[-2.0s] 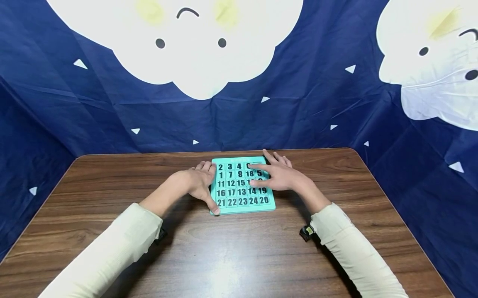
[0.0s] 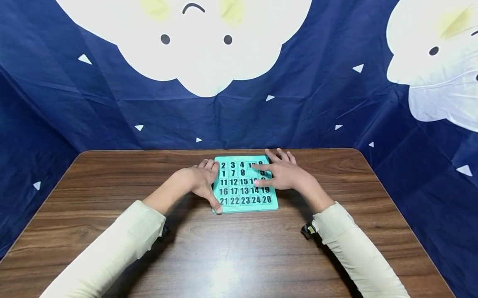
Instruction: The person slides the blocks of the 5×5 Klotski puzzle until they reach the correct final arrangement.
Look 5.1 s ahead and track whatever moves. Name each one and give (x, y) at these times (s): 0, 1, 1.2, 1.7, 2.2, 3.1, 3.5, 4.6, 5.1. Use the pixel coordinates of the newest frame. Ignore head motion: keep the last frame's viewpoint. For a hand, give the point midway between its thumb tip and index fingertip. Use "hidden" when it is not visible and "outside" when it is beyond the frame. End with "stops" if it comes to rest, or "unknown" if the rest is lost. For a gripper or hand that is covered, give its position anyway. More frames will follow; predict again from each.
teal tile numbered 6: (261, 163) (262, 167) (262, 171) stops

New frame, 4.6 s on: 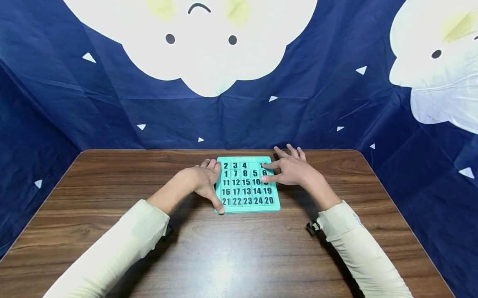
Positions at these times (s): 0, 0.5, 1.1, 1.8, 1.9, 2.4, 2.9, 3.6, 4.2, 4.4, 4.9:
teal tile numbered 6: (264, 173) (264, 173) (264, 173) (264, 173) (264, 173) (264, 173) (264, 173) (264, 173) (264, 173) (255, 173) (255, 173)
teal tile numbered 7: (235, 174) (235, 174) (235, 174) (235, 174) (235, 174) (247, 173) (239, 173) stops
right hand: (256, 172) (256, 173) (248, 179) (245, 179) (239, 179) (239, 180) (241, 179) (252, 180) (254, 181) (250, 181) (256, 179)

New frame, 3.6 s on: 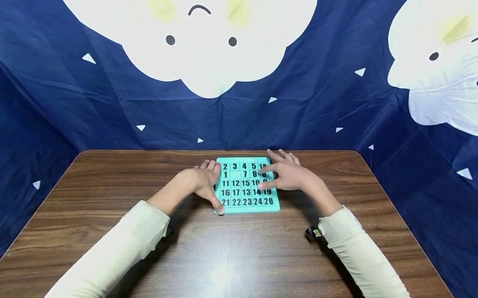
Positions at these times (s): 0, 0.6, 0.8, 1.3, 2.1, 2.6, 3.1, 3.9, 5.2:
teal tile numbered 6: (264, 175) (264, 174) (254, 174) (254, 174) (254, 174) (254, 174) hidden hidden (256, 174)
teal tile numbered 3: (235, 166) (235, 166) (235, 166) (235, 166) (235, 166) (235, 166) (244, 166) hidden (244, 166)
right hand: (252, 181) (254, 182) (250, 182) (256, 180) (239, 173) (235, 171) (232, 175) (219, 180) (249, 185)

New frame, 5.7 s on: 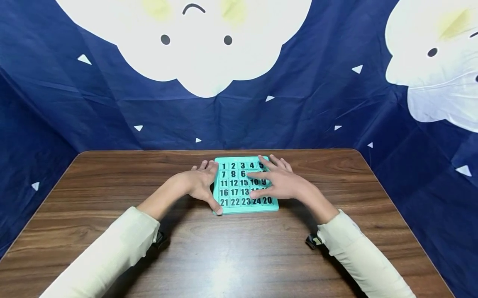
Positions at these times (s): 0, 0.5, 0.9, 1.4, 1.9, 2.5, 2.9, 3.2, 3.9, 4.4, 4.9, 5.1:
teal tile numbered 6: (243, 174) (243, 174) (243, 174) (243, 174) (242, 174) (242, 174) (233, 174) stops
teal tile numbered 8: (233, 174) (233, 174) (233, 174) (233, 174) (233, 176) (242, 185) stops
teal tile numbered 10: (254, 183) (252, 173) (253, 173) hidden hidden hidden hidden hidden hidden hidden hidden hidden
teal tile numbered 15: (244, 183) (244, 183) (251, 182) hidden hidden (254, 182) stops
teal tile numbered 12: (234, 183) (234, 183) (234, 183) (235, 183) (244, 183) (244, 183) (244, 182) (243, 174) hidden hidden hidden hidden
teal tile numbered 11: (224, 184) (224, 184) (224, 184) (224, 184) (224, 184) (224, 184) (224, 184) (224, 184) (224, 184) (234, 183) stops
right hand: (243, 187) (246, 182) (245, 190) (229, 192) (227, 184) (234, 182) (234, 186) (236, 182) (225, 188) (223, 189) (219, 191) (223, 184)

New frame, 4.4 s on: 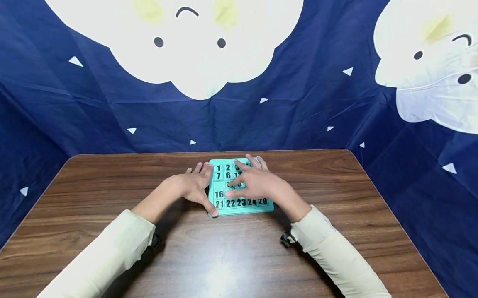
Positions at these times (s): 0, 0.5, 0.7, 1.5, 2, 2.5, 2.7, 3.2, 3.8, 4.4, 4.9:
teal tile numbered 6: (228, 175) (228, 175) (227, 175) (219, 176) (219, 176) (219, 185) stops
teal tile numbered 8: (239, 185) (239, 185) (239, 185) (239, 185) (239, 185) (239, 185) (239, 185) (239, 185) (240, 185) (229, 184) (229, 184)
teal tile numbered 7: (218, 176) (219, 185) (219, 185) (219, 185) (229, 185) (230, 182) (230, 182) (230, 182) (230, 182) (230, 182) (230, 177)
teal tile numbered 11: (229, 185) (230, 184) (230, 184) (230, 177) (229, 176) (229, 176) (228, 175) (219, 177) stops
right hand: (218, 191) (214, 193) (218, 185) (218, 186) (221, 191) (214, 195) (220, 186) (218, 188) (229, 187) (230, 183) (220, 185)

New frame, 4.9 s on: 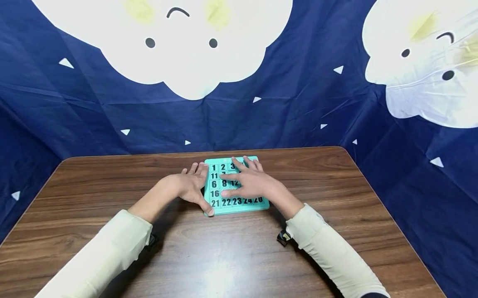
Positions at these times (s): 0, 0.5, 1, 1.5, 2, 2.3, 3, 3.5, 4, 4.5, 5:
teal tile numbered 8: (224, 184) (224, 184) (224, 184) (224, 184) (216, 184) stops
teal tile numbered 11: (214, 176) (214, 176) (224, 175) (224, 175) (224, 175) (224, 176) (224, 181) (224, 184) (224, 184) (224, 184) (234, 184)
right hand: (216, 185) (212, 183) (213, 188) (209, 183) (211, 190) (216, 187) (210, 184) (221, 185) (219, 185) (224, 181) (223, 191)

